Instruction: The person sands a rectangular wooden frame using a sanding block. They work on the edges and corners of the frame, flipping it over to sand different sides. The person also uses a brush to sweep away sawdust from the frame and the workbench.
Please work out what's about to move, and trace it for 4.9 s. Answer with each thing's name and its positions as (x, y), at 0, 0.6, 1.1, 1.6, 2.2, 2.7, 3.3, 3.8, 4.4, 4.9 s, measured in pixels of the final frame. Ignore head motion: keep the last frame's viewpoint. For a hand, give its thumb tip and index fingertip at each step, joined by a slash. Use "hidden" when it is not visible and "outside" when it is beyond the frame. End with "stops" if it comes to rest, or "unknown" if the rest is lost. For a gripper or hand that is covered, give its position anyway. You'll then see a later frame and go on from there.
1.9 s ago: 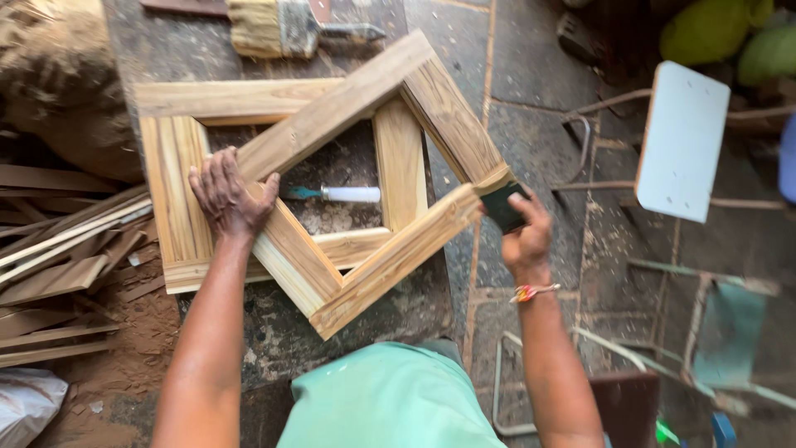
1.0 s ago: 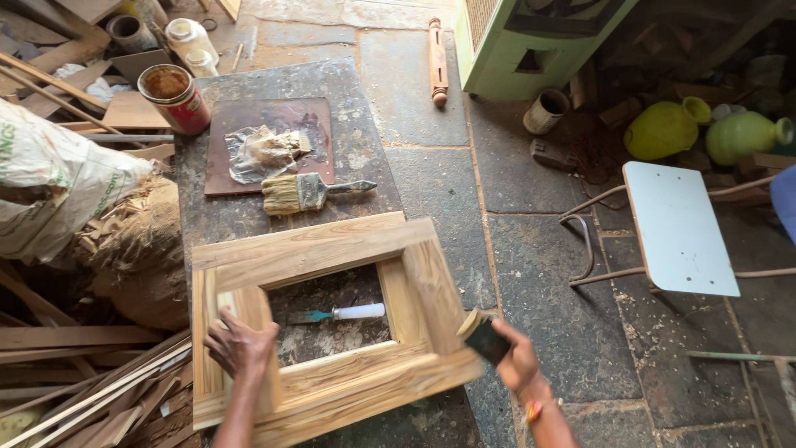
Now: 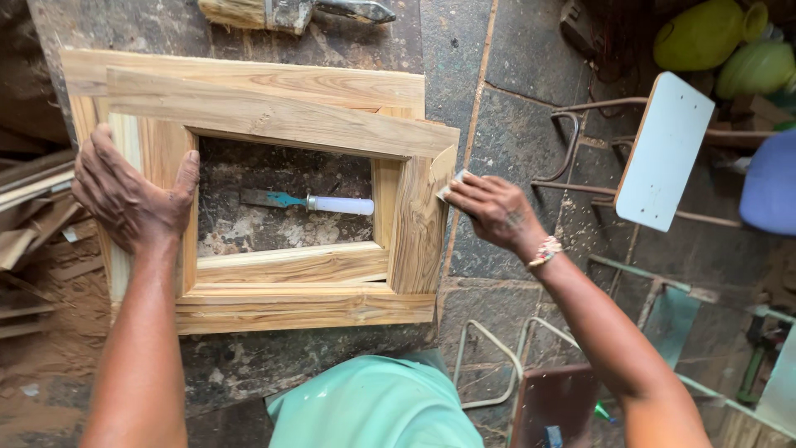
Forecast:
rectangular wooden frame with filler patches: (284, 209) (282, 205) (286, 199) (287, 199) (289, 200) (290, 197) (294, 197) (290, 198) (283, 205) (282, 203)
dark flat scraper with putty: (455, 188) (448, 208) (427, 218) (419, 209) (417, 276) (451, 190) (292, 148) (262, 105) (152, 97) (181, 126)
left hand: (190, 165)/(104, 136) (187, 168)/(103, 135) (192, 165)/(107, 131) (195, 163)/(106, 131) (195, 165)/(108, 131) (202, 157)/(108, 128) (225, 157)/(129, 127) (240, 162)/(158, 131) (253, 172)/(178, 143) (255, 169)/(184, 136)
right hand: (468, 187)/(447, 181) (455, 218)/(438, 206) (450, 227)/(432, 210) (422, 226)/(408, 204) (439, 269)/(411, 252) (453, 196)/(444, 171) (306, 154)/(285, 130) (271, 107)/(261, 93) (166, 120)/(146, 97) (199, 130)/(174, 109)

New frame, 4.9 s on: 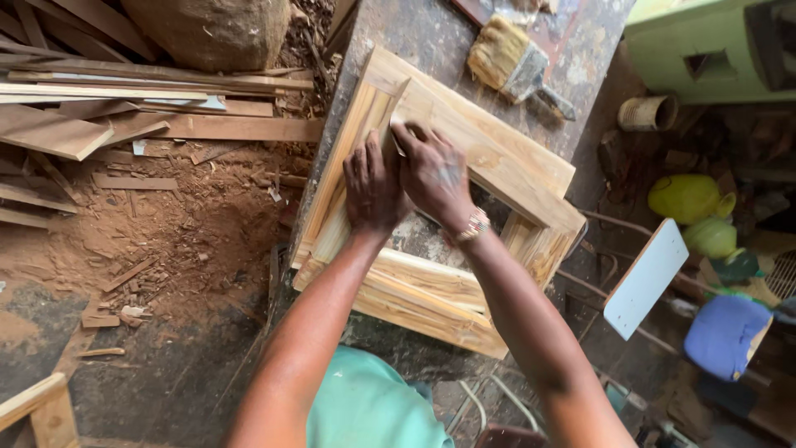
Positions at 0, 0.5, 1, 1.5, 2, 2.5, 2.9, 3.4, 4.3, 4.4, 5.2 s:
rectangular wooden frame with filler patches: (435, 221) (436, 221) (435, 221) (438, 221) (443, 224) (428, 230) (422, 227) (407, 224) (402, 216) stops
dark flat scraper with putty: (405, 134) (443, 117) (464, 133) (489, 139) (501, 187) (506, 186) (590, 272) (558, 233) (553, 235) (542, 240) (558, 264)
left hand: (419, 184)/(386, 137) (418, 172)/(388, 160) (397, 162)/(388, 153) (388, 162)/(380, 155) (388, 161)/(376, 156) (379, 156)/(365, 153) (372, 148)/(352, 145) (345, 148)/(329, 140) stops
right hand: (418, 144)/(408, 120) (437, 122)/(418, 109) (462, 134)/(454, 122) (483, 142)/(478, 125) (498, 193)/(489, 178) (502, 195)/(500, 172) (593, 270)/(597, 250) (553, 245)/(554, 230) (540, 242)/(540, 230) (540, 242)/(538, 230) (566, 272)/(553, 263)

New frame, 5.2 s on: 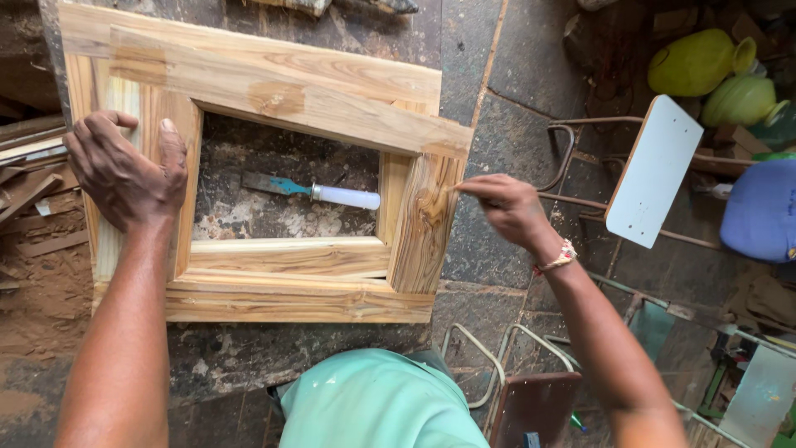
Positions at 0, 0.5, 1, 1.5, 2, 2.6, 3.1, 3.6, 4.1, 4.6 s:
rectangular wooden frame with filler patches: (284, 193) (281, 193) (283, 190) (286, 185) (301, 214) stops
dark flat scraper with putty: (468, 190) (497, 246) (481, 304) (483, 326) (456, 365) (413, 383) (424, 393) (404, 313) (363, 325) (349, 329)
left hand: (150, 140)/(126, 136) (141, 131)/(117, 126) (141, 123)/(115, 112) (148, 103)/(111, 98) (210, 296)/(174, 289) (286, 317)/(284, 285) (298, 278)/(314, 232) (383, 355)/(385, 330) (357, 349)/(359, 331) (341, 354)/(344, 331)
right hand: (481, 198)/(460, 192) (500, 249)/(496, 223) (486, 308)/(482, 282) (489, 333)/(484, 304) (461, 372)/(461, 341) (418, 391)/(424, 361) (428, 400)/(436, 370) (419, 322)/(423, 304) (430, 329)/(432, 316) (436, 308)/(430, 290)

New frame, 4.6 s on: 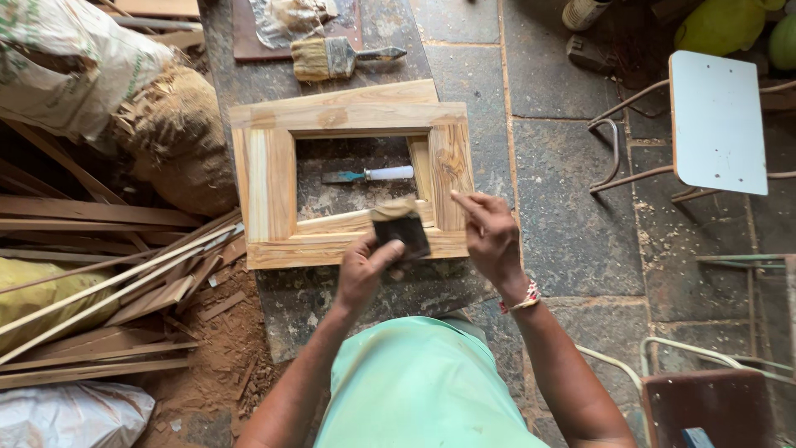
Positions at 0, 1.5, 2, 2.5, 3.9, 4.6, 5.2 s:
dark flat scraper with putty: (399, 230) hidden hidden hidden (216, 173) stops
right hand: (467, 212)/(454, 195) (458, 204)/(442, 198) (440, 214)/(424, 209) (389, 244)/(378, 226) (293, 170)/(301, 161) (284, 190)/(298, 169) (283, 164)/(301, 165)

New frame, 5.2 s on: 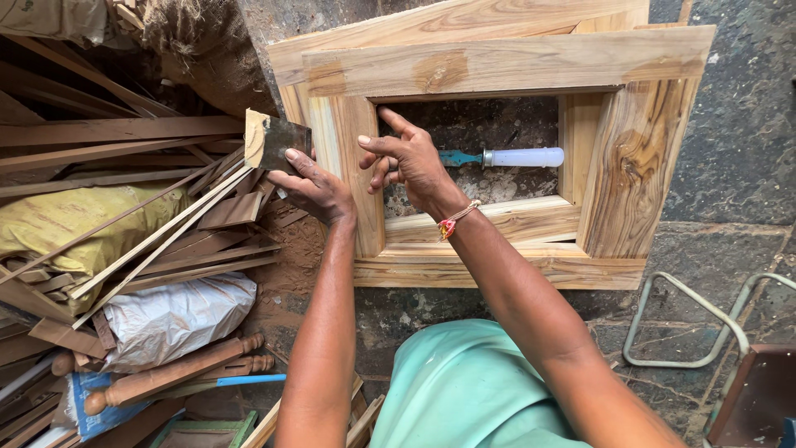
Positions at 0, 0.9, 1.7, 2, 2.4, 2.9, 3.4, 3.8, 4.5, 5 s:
dark flat scraper with putty: (277, 142) (278, 141) (277, 139) (275, 137) (275, 136) (275, 134) (283, 134) (285, 133) (288, 130) (292, 114)
left hand: (291, 153)/(282, 157) (294, 151)/(289, 155) (295, 149)/(294, 158) (293, 150)/(285, 155) (294, 150)/(279, 155) (294, 147)/(289, 151) (295, 149)/(285, 150) (297, 146)/(290, 149) (299, 143)/(293, 144) (305, 129)/(305, 136)
right hand: (366, 140)/(384, 111) (315, 120)/(372, 117) (298, 115)/(364, 106) (308, 123)/(347, 124) (307, 111)/(342, 117) (305, 112)/(343, 115) (358, 144)/(387, 90) (359, 148)/(380, 90) (375, 135)/(375, 91) (410, 162)/(418, 121)

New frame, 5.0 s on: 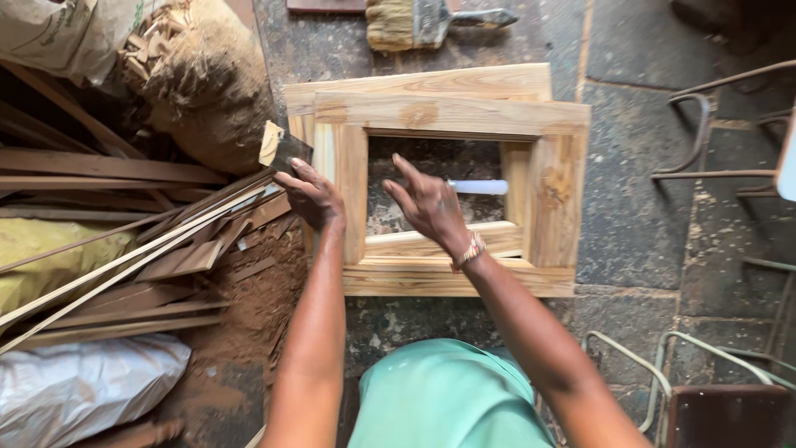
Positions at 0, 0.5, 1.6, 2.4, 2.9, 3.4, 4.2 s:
rectangular wooden frame with filler patches: (445, 197) (445, 197) (452, 191) (453, 137) (406, 181) (402, 178) (417, 244)
dark flat scraper with putty: (285, 149) (475, 250) (696, 292) (679, 292) (632, 273) (628, 285) (619, 302)
plain rectangular wooden frame: (420, 168) (420, 168) (420, 168) (420, 168) (420, 168) (420, 168) (424, 255)
left hand: (295, 161)/(292, 171) (471, 267)/(466, 255) (494, 224)/(515, 123) (478, 83)/(512, 62) (404, 96)/(432, 60) (416, 136)/(403, 124) (448, 323)/(445, 284)
right hand: (388, 187)/(395, 156) (486, 256)/(479, 239) (694, 300)/(703, 289) (677, 300)/(686, 287) (634, 282)/(642, 271) (629, 296)/(637, 283) (620, 313)/(633, 295)

